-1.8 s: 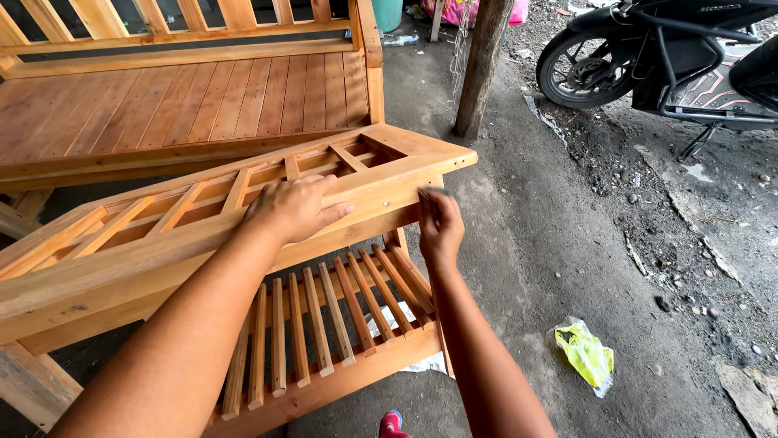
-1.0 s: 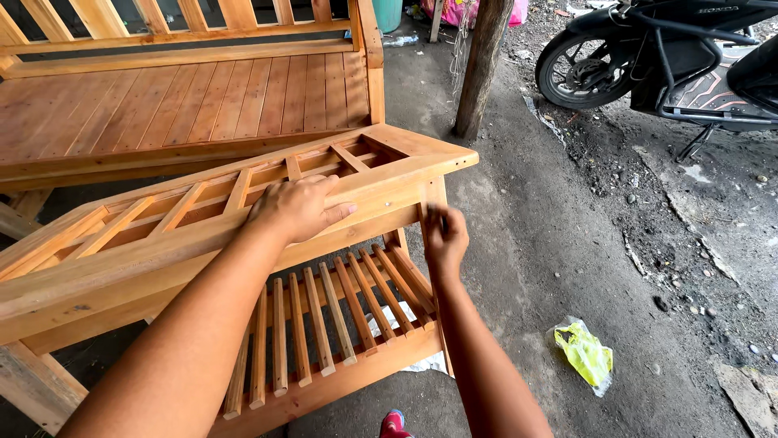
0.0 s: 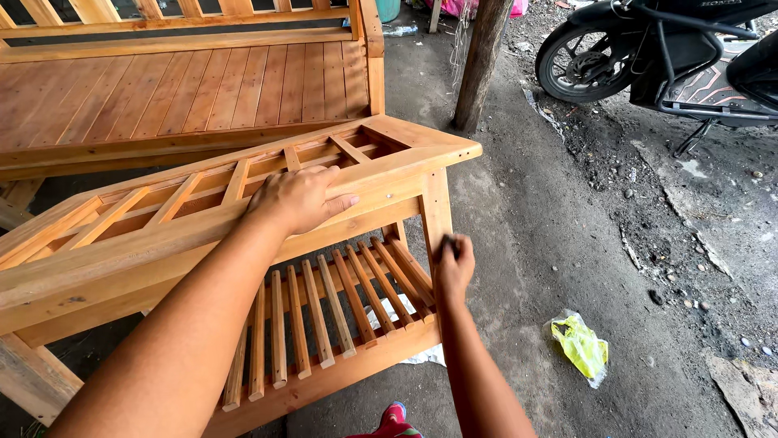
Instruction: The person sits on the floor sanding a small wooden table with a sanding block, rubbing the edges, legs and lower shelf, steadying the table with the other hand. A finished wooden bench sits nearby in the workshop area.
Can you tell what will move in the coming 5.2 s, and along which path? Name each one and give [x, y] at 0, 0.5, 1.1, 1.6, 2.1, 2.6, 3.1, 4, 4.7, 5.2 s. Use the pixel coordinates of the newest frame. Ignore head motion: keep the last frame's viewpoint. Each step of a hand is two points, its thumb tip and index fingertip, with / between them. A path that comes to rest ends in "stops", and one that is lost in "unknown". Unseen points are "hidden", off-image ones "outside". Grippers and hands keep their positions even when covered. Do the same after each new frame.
small dark sanding block: [450, 243] [449, 285] [441, 269] [447, 291] [449, 287] [449, 248] [435, 236] [444, 300] [456, 341] [449, 364]
left hand: [356, 200]/[335, 168] [354, 200]/[334, 172] [355, 200]/[335, 168] [356, 199]/[336, 171] [358, 200]/[336, 168] [349, 199]/[332, 167] [341, 198]/[321, 163] [332, 197]/[314, 163] [326, 202]/[308, 164] [325, 200]/[307, 162]
right hand: [445, 238]/[445, 239] [449, 275]/[449, 273] [432, 261]/[431, 259] [441, 280]/[441, 277] [446, 280]/[446, 280] [445, 248]/[449, 245] [432, 244]/[436, 240] [442, 298]/[450, 295] [454, 329]/[461, 328] [442, 353]/[449, 355]

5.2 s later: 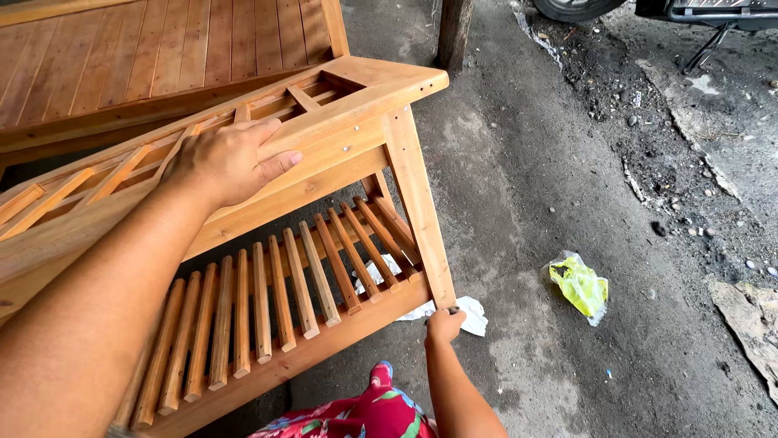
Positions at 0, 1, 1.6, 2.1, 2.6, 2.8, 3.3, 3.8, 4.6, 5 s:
small dark sanding block: [451, 310] [450, 299] [450, 306] [450, 307] [451, 309] [441, 326] [446, 316] [451, 318] [459, 239] [462, 314]
left hand: [297, 158]/[273, 118] [299, 155]/[274, 114] [297, 157]/[272, 117] [294, 158]/[268, 118] [293, 162]/[269, 120] [297, 163]/[273, 122] [302, 162]/[276, 122] [304, 162]/[280, 123] [315, 161]/[288, 123] [315, 162]/[289, 124]
right hand: [444, 301]/[451, 301] [448, 292]/[458, 292] [445, 298]/[453, 296] [451, 304]/[467, 312] [450, 297]/[459, 296] [446, 307]/[465, 306] [454, 298]/[466, 288] [456, 300]/[461, 294] [455, 238]/[455, 233] [465, 297]/[465, 294]

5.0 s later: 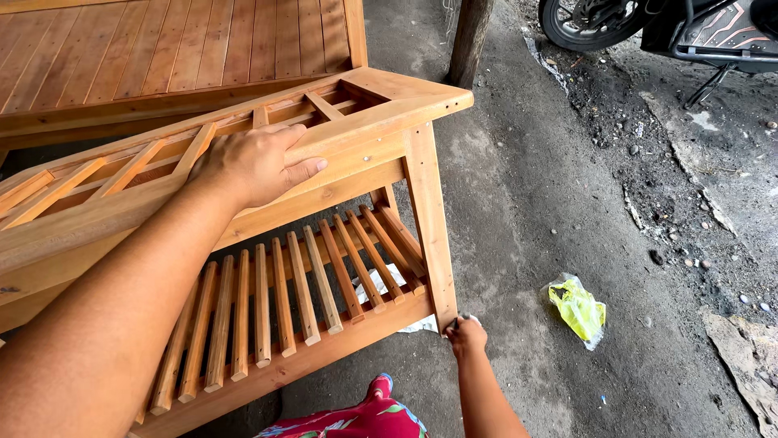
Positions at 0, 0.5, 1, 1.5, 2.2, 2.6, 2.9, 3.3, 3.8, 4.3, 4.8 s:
small dark sanding block: [455, 326] [446, 130] [440, 157] [464, 304] [438, 181] stops
left hand: [324, 165]/[301, 126] [334, 162]/[313, 125] [340, 163]/[317, 130] [337, 162]/[316, 128] [334, 162]/[311, 124] stops
right hand: [459, 310]/[459, 306] [440, 122]/[442, 117] [432, 154]/[435, 148] [455, 297]/[466, 293] [431, 181]/[444, 174] stops

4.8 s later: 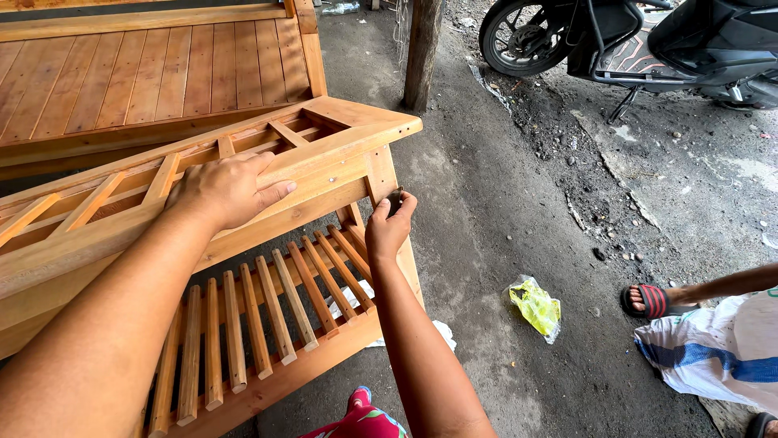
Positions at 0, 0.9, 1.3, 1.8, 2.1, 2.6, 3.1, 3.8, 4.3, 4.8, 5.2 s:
small dark sanding block: [394, 201] [407, 257] [381, 169] [383, 175] [413, 263] [397, 210] [399, 219] [429, 324] [419, 344] [410, 362] [427, 270]
left hand: [293, 187]/[268, 152] [294, 192]/[271, 161] [295, 190]/[272, 158] [295, 192]/[272, 161] [294, 191]/[269, 157] [288, 191]/[263, 157] [285, 190]/[258, 153] [276, 193]/[251, 156] [275, 194]/[253, 156] [276, 195]/[251, 156] [300, 188]/[275, 164]
right hand: [387, 200]/[399, 193] [401, 252]/[403, 246] [376, 171]/[378, 170] [377, 179]/[377, 177] [409, 265]/[409, 260] [392, 214]/[396, 206] [392, 226]/[397, 221] [423, 318]/[430, 318] [429, 318]/[436, 316] [423, 342]/[429, 343] [423, 269]/[423, 260]

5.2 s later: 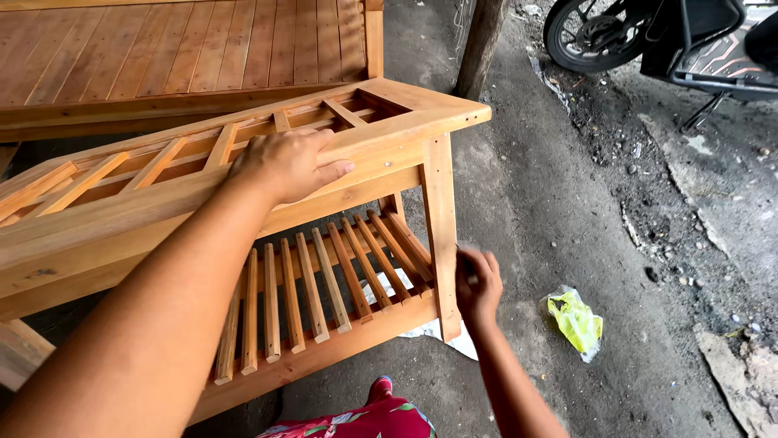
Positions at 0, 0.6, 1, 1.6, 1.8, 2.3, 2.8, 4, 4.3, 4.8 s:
small dark sanding block: [466, 264] [429, 172] [430, 174] [430, 177] [433, 181] [440, 191] [438, 185] [436, 209] [433, 230] [434, 268]
left hand: [352, 167]/[328, 141] [365, 165]/[341, 136] [367, 168]/[344, 141] stops
right hand: [462, 263]/[463, 253] [432, 194]/[424, 171] [426, 211]/[421, 192] [441, 219]/[434, 207] [441, 235]/[433, 228] [442, 225]/[437, 218] [444, 228]/[436, 216] [437, 242]/[423, 214] [436, 251]/[420, 228] [445, 275]/[425, 262]

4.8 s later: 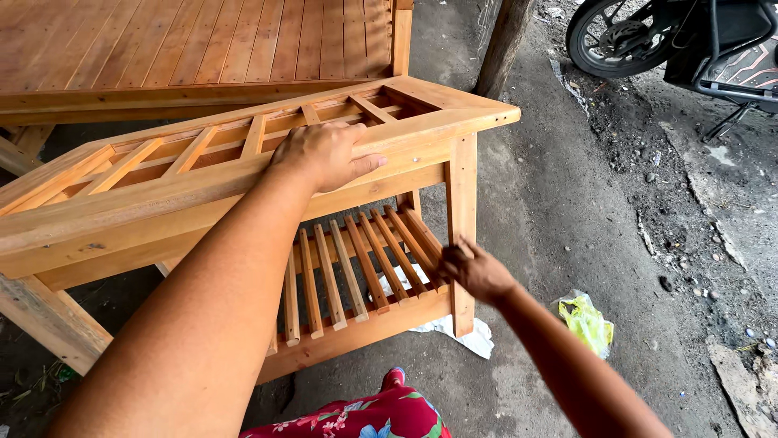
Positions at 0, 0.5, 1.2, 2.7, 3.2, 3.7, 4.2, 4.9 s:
small dark sanding block: [445, 266] [439, 170] hidden hidden hidden hidden [454, 354] [454, 332]
left hand: [383, 161]/[359, 138] [381, 160]/[358, 135] [383, 162]/[357, 141] [372, 160]/[348, 133] [372, 161]/[345, 141] [369, 158]/[339, 139] [374, 158]/[346, 137] [382, 165]/[356, 143]
right hand: [455, 273]/[436, 260] [448, 196]/[438, 175] [451, 251]/[450, 246] [453, 330]/[458, 322] [457, 349]/[460, 346] [453, 378]/[459, 373] [457, 343]/[455, 342] [465, 315]/[465, 302]

